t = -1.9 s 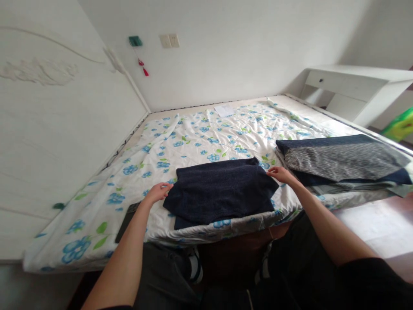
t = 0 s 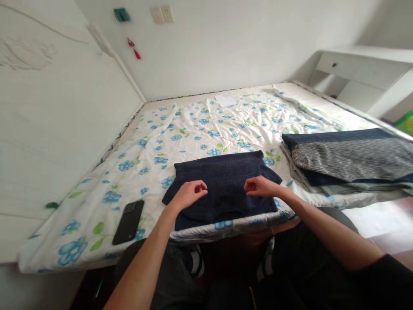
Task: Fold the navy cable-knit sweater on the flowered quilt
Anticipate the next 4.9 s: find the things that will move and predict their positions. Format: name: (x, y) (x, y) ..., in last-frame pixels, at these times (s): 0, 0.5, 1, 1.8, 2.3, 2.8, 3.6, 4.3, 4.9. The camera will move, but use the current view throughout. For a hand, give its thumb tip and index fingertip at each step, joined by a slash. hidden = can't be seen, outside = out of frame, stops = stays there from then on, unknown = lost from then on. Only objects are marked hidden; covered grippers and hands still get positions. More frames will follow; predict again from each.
left hand: (206, 192)/(206, 192) (208, 224)/(212, 224) (202, 226)/(211, 220) (212, 203)/(209, 204) (195, 179)/(190, 166) (195, 184)/(191, 167) (194, 183)/(191, 168) (194, 180)/(193, 166) (191, 169)/(190, 172)
right hand: (248, 195)/(247, 192) (247, 214)/(243, 212) (257, 215)/(242, 212) (243, 211)/(243, 213) (241, 211)/(241, 213) (196, 174)/(196, 162) (243, 166)/(241, 160) (254, 154)/(257, 155) (255, 155)/(259, 155)

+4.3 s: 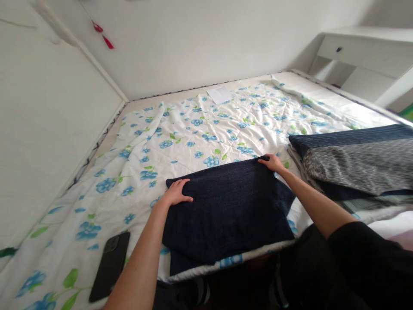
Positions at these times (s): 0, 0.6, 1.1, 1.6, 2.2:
left hand: (191, 199)/(189, 180) (186, 185)/(186, 188) (187, 188)/(188, 180) (194, 186)/(193, 185) (180, 182)/(177, 178)

